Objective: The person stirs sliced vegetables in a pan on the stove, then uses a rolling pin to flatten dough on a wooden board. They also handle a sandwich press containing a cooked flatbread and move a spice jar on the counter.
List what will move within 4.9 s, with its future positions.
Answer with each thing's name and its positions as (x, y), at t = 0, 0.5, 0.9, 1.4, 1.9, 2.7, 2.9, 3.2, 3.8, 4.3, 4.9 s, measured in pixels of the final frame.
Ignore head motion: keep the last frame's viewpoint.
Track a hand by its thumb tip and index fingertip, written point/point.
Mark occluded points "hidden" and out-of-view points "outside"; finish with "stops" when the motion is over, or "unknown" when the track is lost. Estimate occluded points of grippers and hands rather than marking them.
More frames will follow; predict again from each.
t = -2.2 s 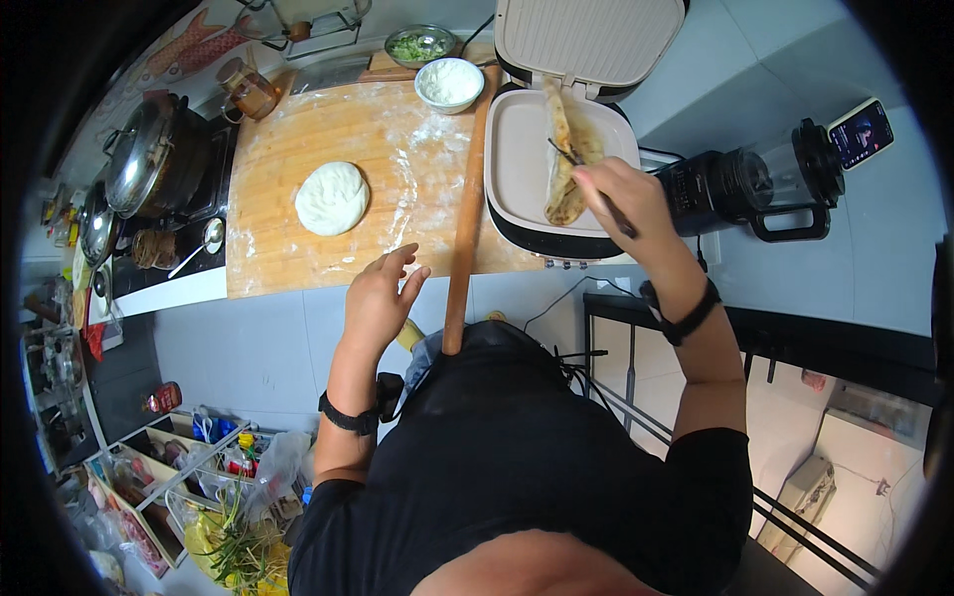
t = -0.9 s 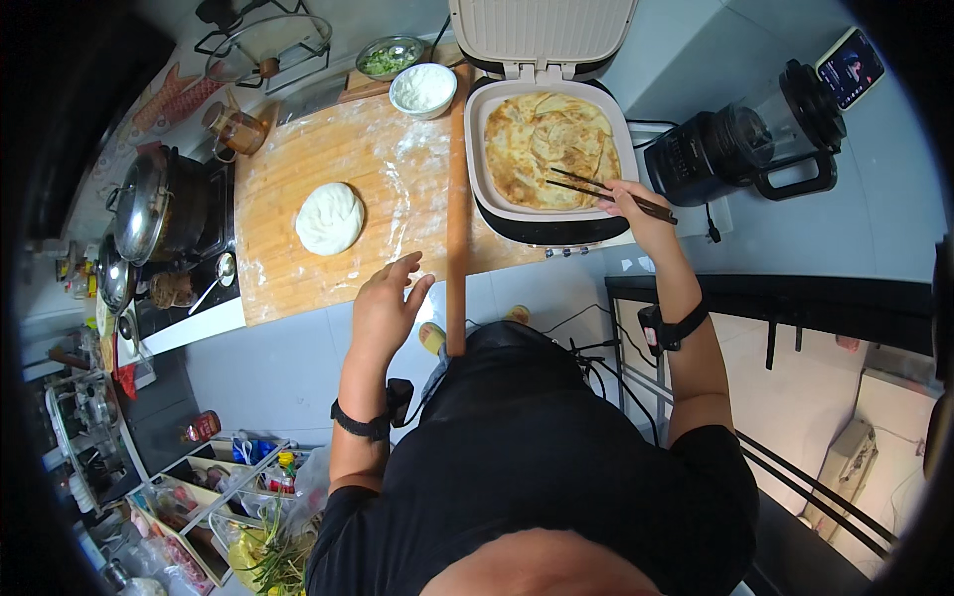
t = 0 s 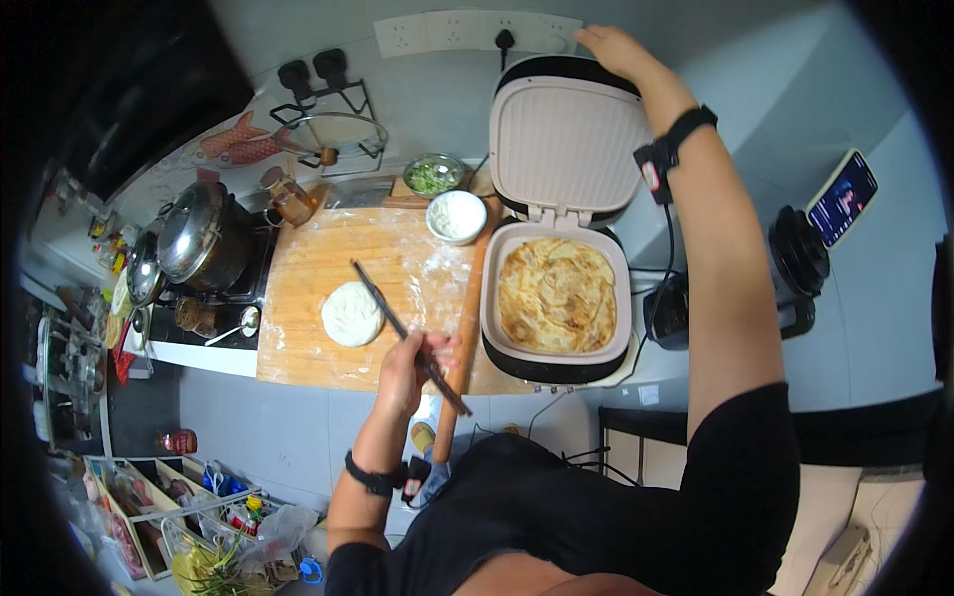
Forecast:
pair of dark chopsticks: (407, 338) (354, 367) (391, 346) (417, 346) (386, 335) (424, 223) stops
white sandwich press lid: (568, 143) (584, 163) (557, 287) stops
long wooden rolling pin: (467, 328) (467, 328) (467, 328) (467, 328) (467, 328) (467, 328) (475, 335) (454, 376) (405, 275) (372, 288) (358, 312)
left hand: (413, 331)/(439, 341) (366, 364)/(393, 363) (408, 346)/(435, 351) (438, 334)/(467, 341) (383, 351)/(409, 348) (315, 376)/(332, 371) (359, 386)/(375, 379) (420, 438)/(439, 411) (471, 280)/(440, 235) (393, 274)/(382, 251) (313, 277)/(309, 271)
right hand: (566, 38)/(577, 43) (603, 101)/(601, 95) (601, 316)/(592, 301) (517, 373)/(512, 357) (421, 382)/(412, 386) (458, 368)/(478, 356) (458, 432)/(480, 423) (461, 478)/(484, 461) (277, 265)/(283, 253) (255, 373)/(282, 389) (478, 370)/(489, 350)

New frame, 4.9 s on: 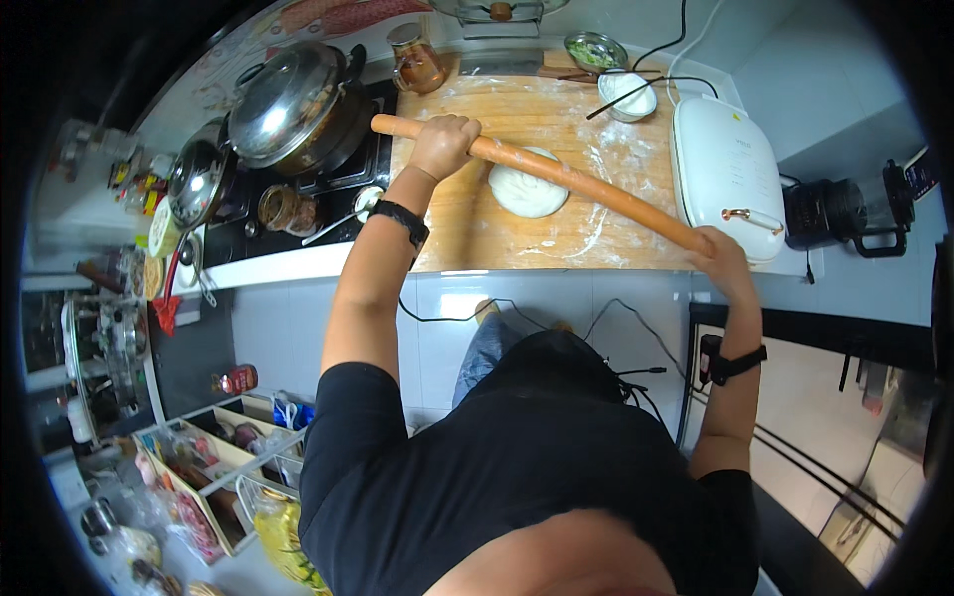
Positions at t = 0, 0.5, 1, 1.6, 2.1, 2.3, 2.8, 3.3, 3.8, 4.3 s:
long wooden rolling pin: (563, 174) (618, 178) (618, 197) (643, 205) (662, 183) (651, 183) (705, 212) (666, 182) (673, 203) (702, 227)
round white dough: (529, 185) (536, 187) (526, 187) (519, 179) (522, 187) (520, 191) (628, 194) (573, 155) (588, 207) (615, 252)
left hand: (475, 141)/(474, 132) (561, 191)/(577, 181) (555, 192)/(563, 190) (594, 199)/(593, 198) (532, 165)/(548, 147) (525, 185)/(541, 165) (631, 178)/(642, 166) (562, 141)/(553, 122) (597, 192)/(601, 169) (629, 244)/(647, 246)
right hand: (687, 242)/(694, 224) (649, 292)/(667, 286) (635, 313)/(652, 308) (656, 328)/(671, 325) (665, 323)/(683, 318) (663, 323)/(680, 318) (679, 356)/(696, 355) (672, 333)/(689, 328) (670, 335)/(688, 330) (674, 357)/(692, 354)

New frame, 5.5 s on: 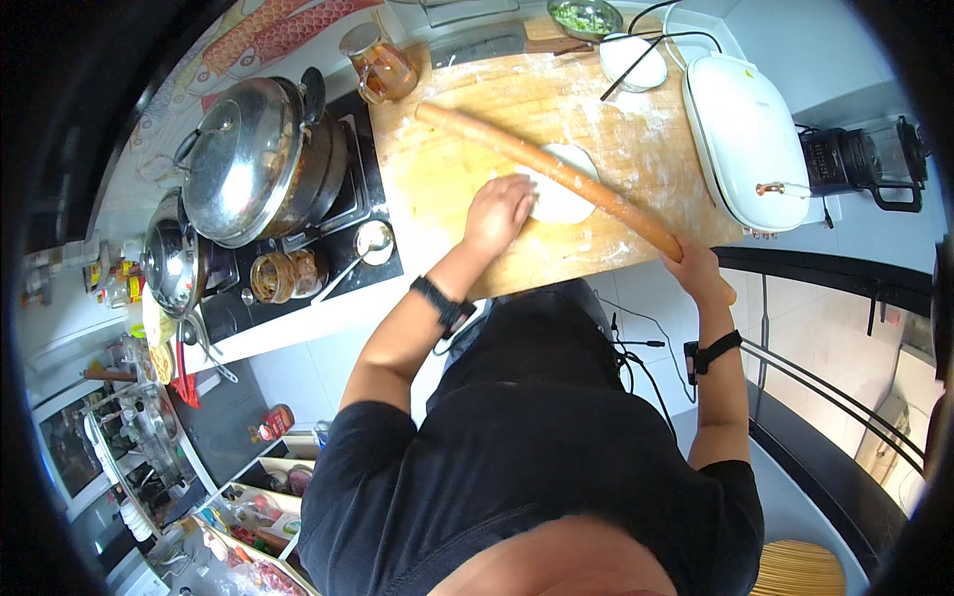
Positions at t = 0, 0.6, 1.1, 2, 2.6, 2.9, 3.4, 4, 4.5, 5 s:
pair of dark chopsticks: (628, 63) (628, 63) (628, 63) (628, 63) (628, 63) (628, 63) (628, 63) (628, 63) (637, 47) (595, 30)
long wooden rolling pin: (578, 182) (568, 181) (570, 156) (591, 218) (622, 162) (619, 161) (614, 158) (597, 162) stops
round white dough: (558, 185) (558, 185) (558, 185) (517, 180) (517, 183) (516, 187) (518, 185) (527, 190) stops
left hand: (530, 199)/(528, 177) (513, 144)/(507, 133) (533, 103)/(522, 100) (507, 151)/(504, 137) (500, 152)/(485, 134) (503, 164)/(487, 148) (508, 175)/(495, 156) (588, 112)/(564, 54) (585, 76)/(582, 42) (536, 82)/(545, 52)
right hand: (663, 255)/(671, 238) (623, 216)/(636, 186) (625, 163)/(634, 151) (639, 260)/(651, 237) (648, 218)/(664, 203) (647, 218)/(663, 202) (645, 215)/(659, 197) (640, 128)/(642, 129) (627, 89)/(621, 93) (636, 76)/(625, 73)

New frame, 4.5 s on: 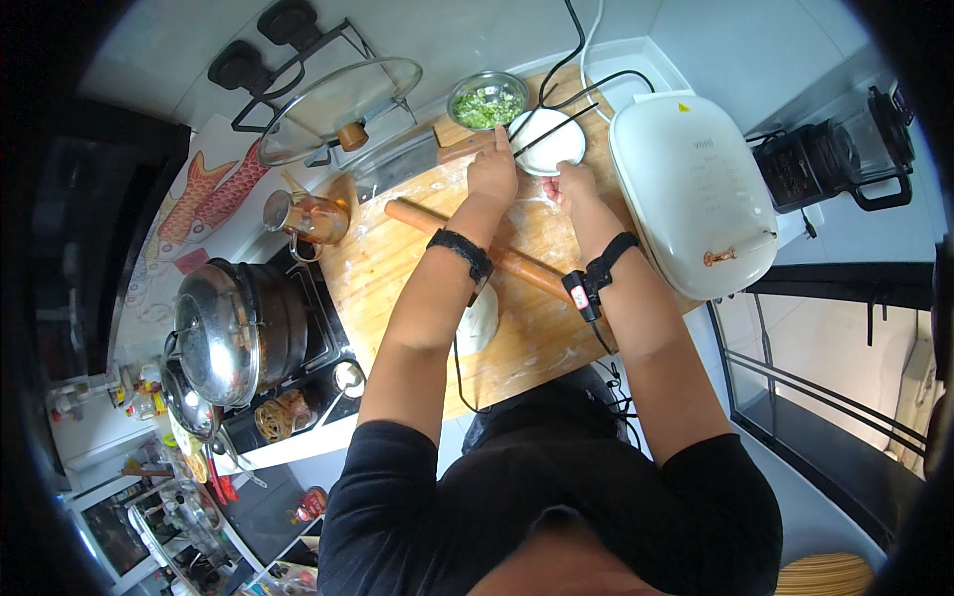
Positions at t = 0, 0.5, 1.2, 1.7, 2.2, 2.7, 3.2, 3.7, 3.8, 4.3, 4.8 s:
pair of dark chopsticks: (549, 124) (484, 141) (589, 293) (627, 330) (679, 372) (674, 369) (670, 377) (559, 349) (552, 344) (569, 185) (570, 187)
long wooden rolling pin: (529, 271) (529, 271) (535, 255) (561, 220) (622, 229) (613, 221) (599, 234) (490, 318) (491, 322) (497, 321) (496, 308)
round white dough: (474, 314) (474, 314) (466, 302) (498, 289) (545, 193) (498, 184) (495, 239) (479, 313) stops
small white flour bowl: (547, 142) (564, 121) stops
left hand: (507, 168)/(497, 128) (448, 207)/(449, 170) (453, 300)/(428, 274) (506, 271)/(505, 246) (540, 175)/(526, 153) (486, 178)/(472, 156) (524, 237)/(525, 207) (413, 320)/(406, 302) (422, 313)/(410, 293) (433, 300)/(423, 287) (439, 274)/(427, 260)
right hand: (558, 164)/(552, 170) (564, 145)/(554, 145) (585, 288)/(597, 275) (627, 334)/(639, 314) (676, 371)/(688, 354) (669, 370)/(681, 351) (660, 380)/(668, 360) (571, 348)/(569, 328) (562, 344)/(561, 325) (576, 194)/(581, 185) (549, 321)/(551, 287)

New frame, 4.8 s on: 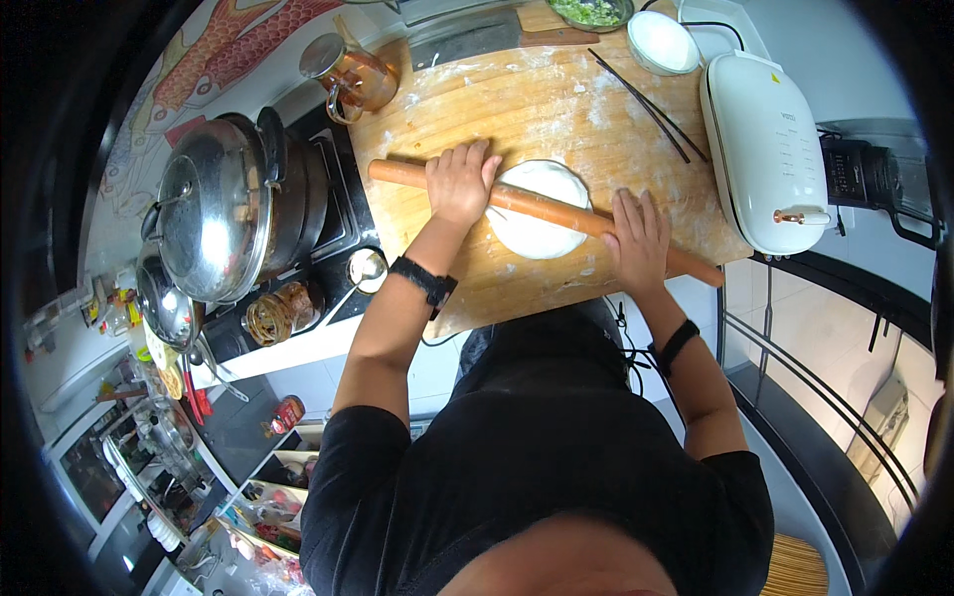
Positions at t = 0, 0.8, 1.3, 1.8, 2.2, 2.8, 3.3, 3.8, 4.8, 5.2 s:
long wooden rolling pin: (549, 210) (563, 179) (562, 258) (576, 221) (567, 202) (568, 147) (557, 176) (556, 250) (552, 193) (552, 189)
round white dough: (540, 209) (540, 191) (558, 196) (561, 170) (558, 168) (558, 168) (563, 165) (551, 214) (546, 204) (546, 204)
left hand: (498, 160)/(483, 143) (554, 155)/(561, 136) (565, 157)/(581, 152) (521, 176)/(508, 150) (492, 194)/(477, 159) (525, 87)/(514, 71) (567, 140)/(584, 123) (517, 214)/(513, 175) (481, 126)/(466, 111) (494, 162)/(484, 137)
right hand: (608, 234)/(618, 199) (611, 214)/(621, 191) (610, 283)/(617, 258) (642, 256)/(649, 227) (628, 228)/(634, 194) (628, 135)/(637, 124) (609, 223)/(621, 199) (617, 275)/(623, 247) (600, 160)/(616, 131) (598, 215)/(619, 175)

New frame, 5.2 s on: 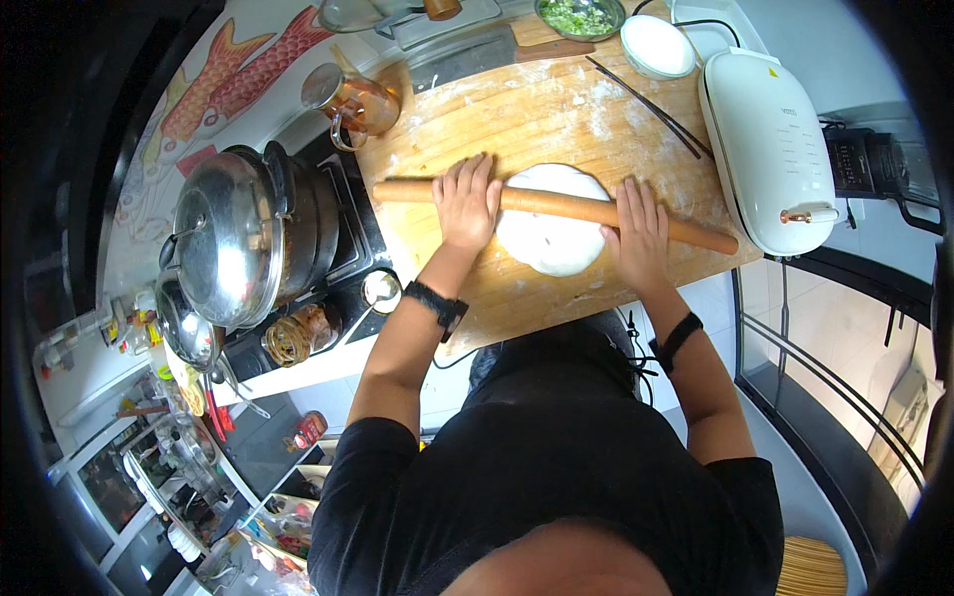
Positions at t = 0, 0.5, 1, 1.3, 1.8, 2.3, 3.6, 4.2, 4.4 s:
long wooden rolling pin: (558, 204) (562, 189) (561, 247) (560, 259) (547, 254) (544, 231) (566, 205) (570, 270) (573, 272)
round white dough: (553, 221) (553, 221) (551, 212) (522, 210) (530, 234) (530, 234) (533, 218) (569, 228) (581, 242)
left hand: (499, 180)/(487, 156) (544, 148)/(551, 128) (563, 177)/(575, 163) (508, 192)/(501, 169) (470, 237)/(457, 210) (477, 193)/(458, 162) (545, 157)/(553, 143) (617, 247)/(633, 244) (578, 198)/(594, 184)
right hand: (604, 226)/(623, 185) (613, 217)/(628, 189) (618, 290)/(630, 265) (622, 296)/(631, 269) (620, 288)/(621, 256) (607, 232)/(614, 198) (615, 247)/(625, 220) (623, 305)/(634, 279) (629, 306)/(639, 281)

